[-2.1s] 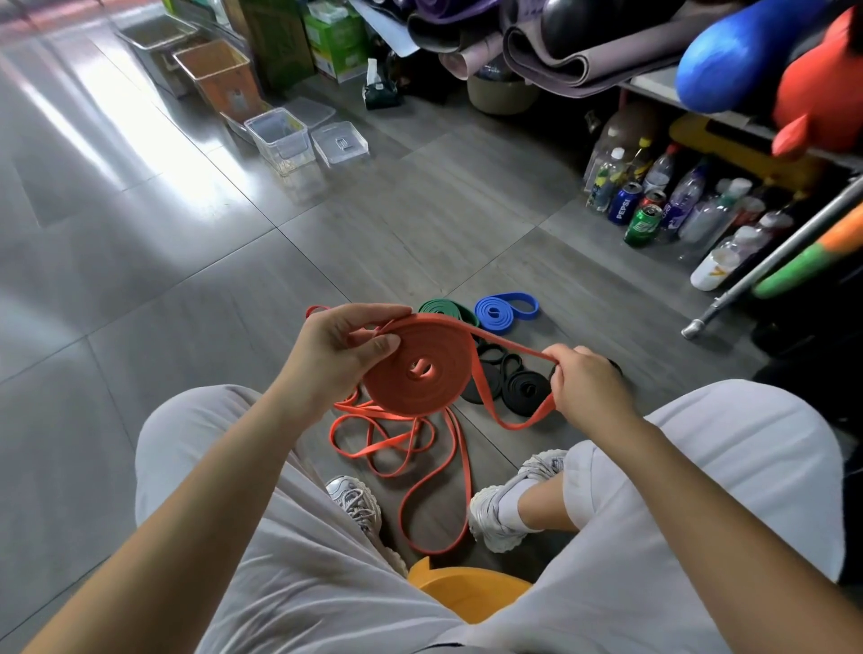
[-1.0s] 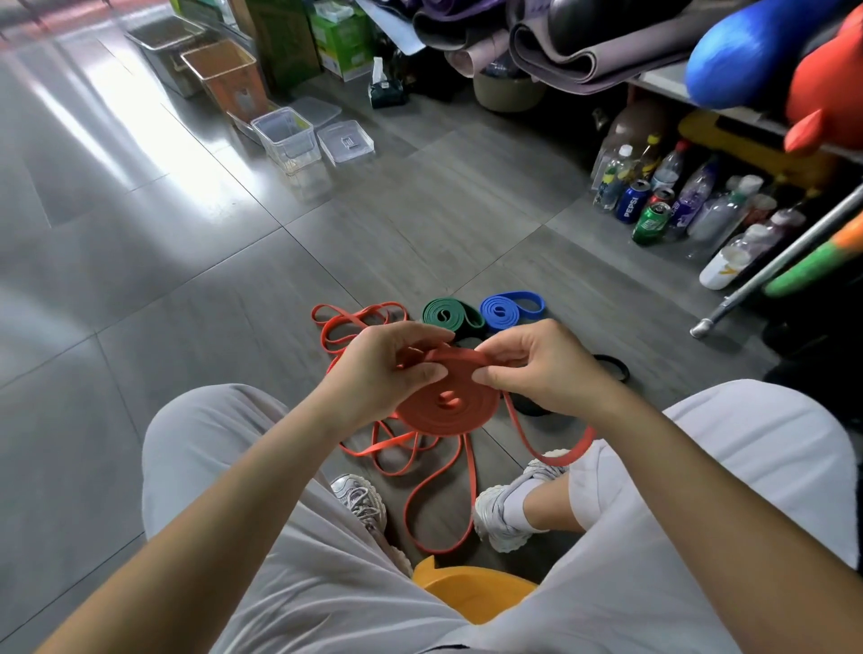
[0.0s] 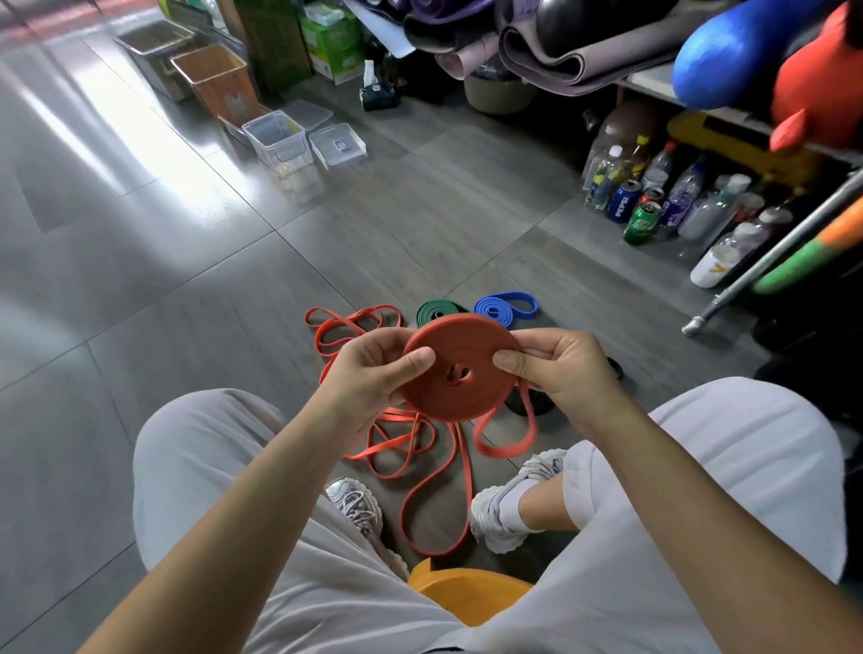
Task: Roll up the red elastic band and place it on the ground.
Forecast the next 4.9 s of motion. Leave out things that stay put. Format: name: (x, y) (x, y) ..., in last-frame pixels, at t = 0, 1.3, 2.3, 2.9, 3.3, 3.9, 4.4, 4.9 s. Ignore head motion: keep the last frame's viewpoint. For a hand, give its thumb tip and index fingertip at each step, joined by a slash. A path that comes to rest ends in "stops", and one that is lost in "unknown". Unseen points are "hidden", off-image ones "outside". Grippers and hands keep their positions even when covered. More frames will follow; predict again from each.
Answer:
red elastic band: (458, 368) (453, 352) (460, 322) (497, 222) (491, 319) (540, 340) (561, 324) (557, 336)
blue coiled elastic band: (495, 310) (495, 310) (495, 310) (495, 310) (495, 310) (495, 310) (510, 271) (513, 258)
left hand: (432, 355)/(437, 340) (432, 344)/(446, 287) (438, 319)/(424, 266) (476, 230)/(473, 180) (476, 323)/(476, 290) (531, 339)/(532, 322) (517, 328)/(524, 319) (523, 328)/(529, 306)
right hand: (492, 359)/(488, 334) (504, 337)/(510, 327) (507, 332)/(506, 300) (495, 219)/(527, 206) (489, 317)/(514, 312) (538, 342)/(558, 346) (559, 319)/(579, 328) (556, 331)/(587, 331)

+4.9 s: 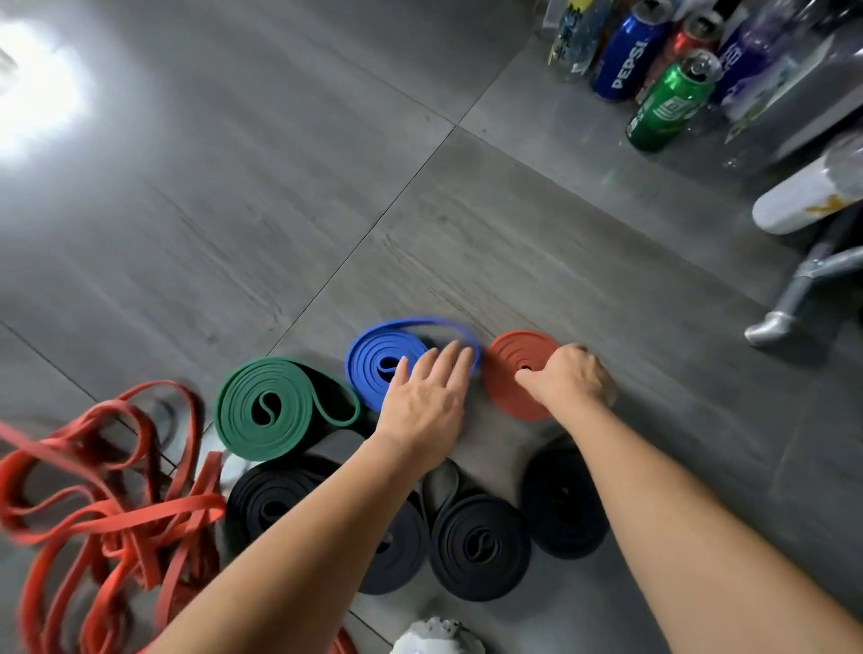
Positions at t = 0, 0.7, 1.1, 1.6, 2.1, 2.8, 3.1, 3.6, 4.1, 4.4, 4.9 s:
red elastic band: (523, 373) (527, 364) (536, 371) (516, 370) (522, 375) (497, 377) (495, 371) (506, 375) stops
red elastic band: (346, 645) (346, 645) (346, 645) (346, 645) (346, 645) (346, 645) (346, 645) (341, 603) (300, 638) (300, 628) hidden
left hand: (458, 400)/(464, 343) (440, 331)/(403, 269) (470, 376)/(460, 354) (453, 424)/(458, 394) (461, 412)/(475, 396) (427, 482)/(438, 437) (343, 518)/(327, 457) (279, 627)/(267, 613) outside outside unknown
right hand: (520, 370)/(577, 358) (523, 360)/(573, 352) (535, 366)/(579, 363) (515, 367)/(565, 353) (523, 375)/(576, 358) (495, 379)/(546, 357) (454, 419)/(485, 374) (321, 644)/(334, 610) outside outside unknown

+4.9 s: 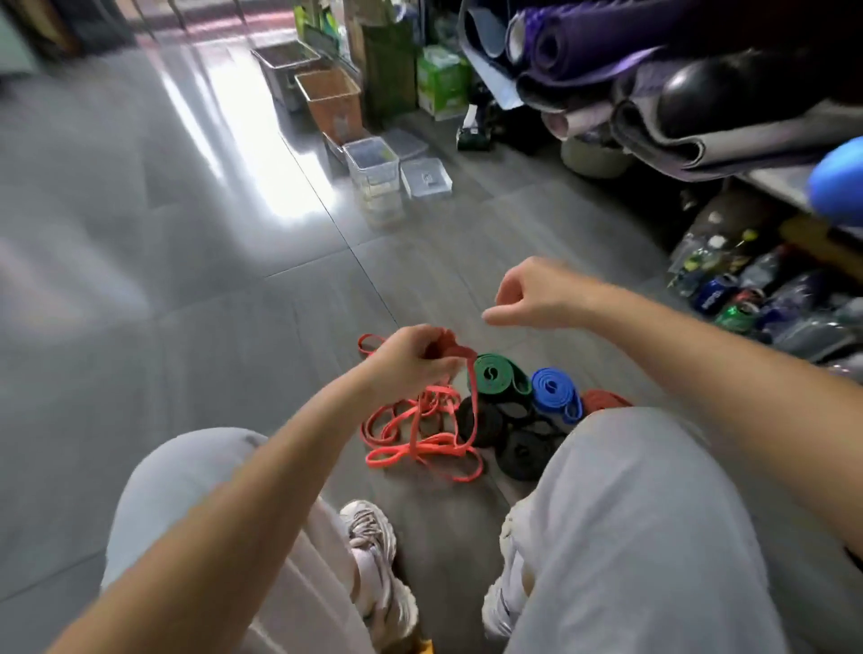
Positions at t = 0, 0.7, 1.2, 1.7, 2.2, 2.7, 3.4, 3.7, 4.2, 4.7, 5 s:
red elastic band: (456, 353) (532, 363) (502, 512) (529, 460) (516, 486) (534, 481) (529, 473) (522, 468) (542, 453) (542, 463) (567, 427)
left hand: (458, 360)/(448, 364) (432, 408)/(425, 405) (502, 434)/(505, 423) (508, 429)/(517, 414) (521, 482)/(523, 416) (509, 465)/(508, 459) (500, 458)/(506, 440) (503, 454)/(508, 428) (522, 436)/(520, 416) (532, 456)/(545, 422) (530, 398)/(543, 381)
right hand: (476, 313)/(499, 313) (615, 291)/(610, 318) (487, 462)/(482, 431) (506, 461)/(506, 434) (513, 480)/(511, 471) (530, 479)/(527, 454) (526, 471)/(517, 447) (514, 462)/(510, 451) (528, 471)/(524, 445) (524, 454)/(517, 445) (543, 440)/(540, 411)

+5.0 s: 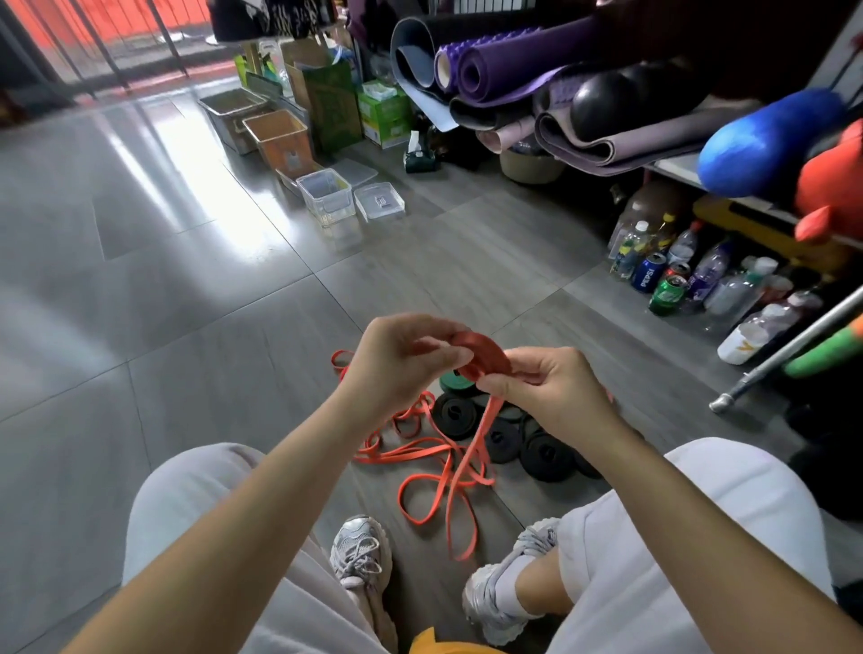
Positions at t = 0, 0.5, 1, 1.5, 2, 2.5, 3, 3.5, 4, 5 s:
red elastic band: (479, 356) (472, 373) (468, 347) (468, 364) (459, 338) (448, 345) (443, 365) (433, 367) (446, 363) (415, 276)
left hand: (464, 354)/(471, 337) (479, 380)/(485, 345) (462, 349)/(458, 327) (465, 361)/(482, 344) (444, 346)/(453, 326) (439, 352)/(450, 337) (434, 367)/(452, 357) (437, 368)/(445, 360) (432, 364)/(435, 349) (399, 272)/(407, 257)
right hand: (475, 382)/(472, 362) (475, 390)/(469, 378) (475, 380)/(475, 356) (459, 377)/(454, 365) (473, 358)/(472, 337) (470, 375)/(463, 353) (449, 386)/(445, 371) (444, 388)/(438, 372) (452, 380)/(453, 358) (479, 347)/(478, 346)

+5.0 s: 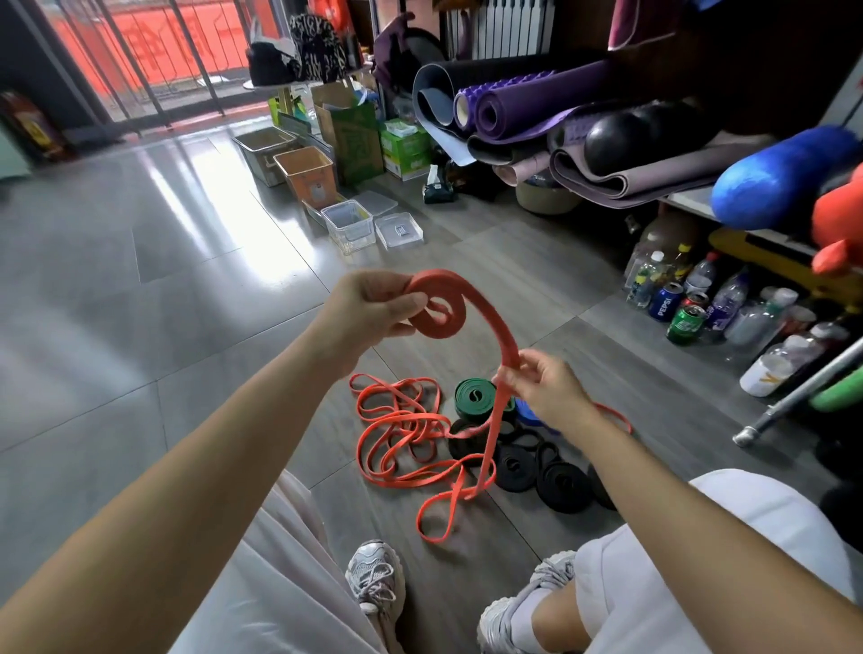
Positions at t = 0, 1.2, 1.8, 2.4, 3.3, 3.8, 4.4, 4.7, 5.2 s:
red elastic band: (437, 305) (367, 273) (391, 310) (386, 314) (592, 368) (624, 383) (589, 441) (579, 423) (596, 409)
left hand: (423, 302)/(431, 288) (347, 274)/(349, 268) (379, 305)/(381, 299) (375, 314)/(375, 310) (588, 353)/(599, 353) (601, 380)/(610, 365) (583, 435)/(603, 415) (561, 414)/(579, 404) (577, 412)/(581, 395)
right hand: (497, 374)/(496, 372) (519, 438)/(521, 436) (535, 206)/(540, 215) (548, 245)/(547, 244) (611, 378)/(614, 355) (641, 403)/(641, 373) (580, 449)/(585, 426) (591, 451)/(596, 423) (617, 435)/(615, 404)

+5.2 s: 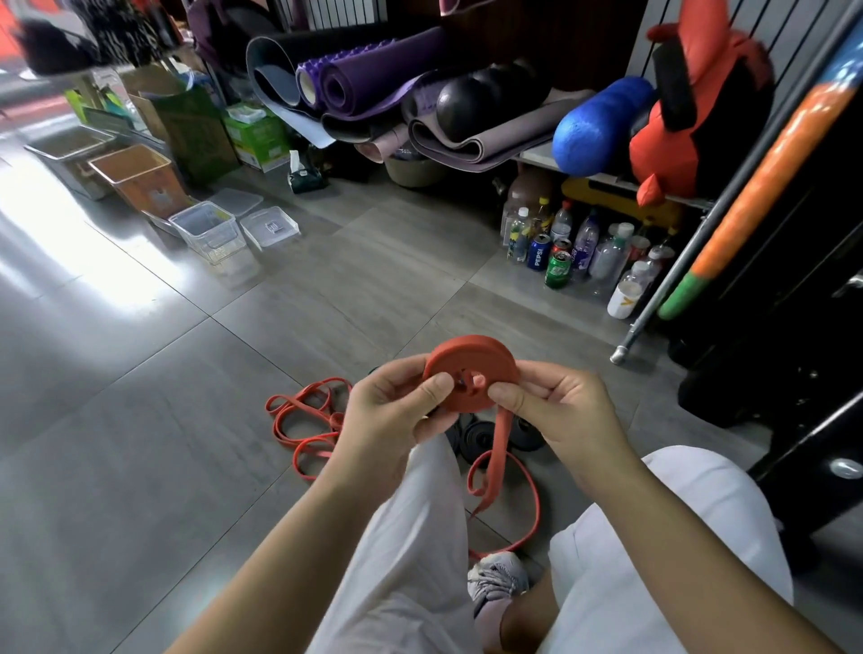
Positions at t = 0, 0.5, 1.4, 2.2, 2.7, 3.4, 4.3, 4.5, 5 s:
red elastic band: (469, 375) (468, 408) (478, 413) (479, 392) (481, 372) (490, 393) (501, 411) (497, 397) (503, 377)
left hand: (451, 384)/(456, 364) (460, 400)/(474, 382) (465, 411)/(488, 375) (470, 392)/(470, 336) (455, 367)/(468, 351) (472, 379)/(501, 350) (486, 399)/(524, 362) (474, 386)/(503, 350) (482, 386)/(481, 339)
right hand: (491, 395)/(484, 366) (471, 422)/(463, 398) (478, 419)/(469, 396) (493, 408)/(490, 382) (504, 399)/(504, 371) (495, 403)/(488, 378) (505, 411)/(505, 402) (514, 412)/(509, 393) (530, 386)/(527, 364)

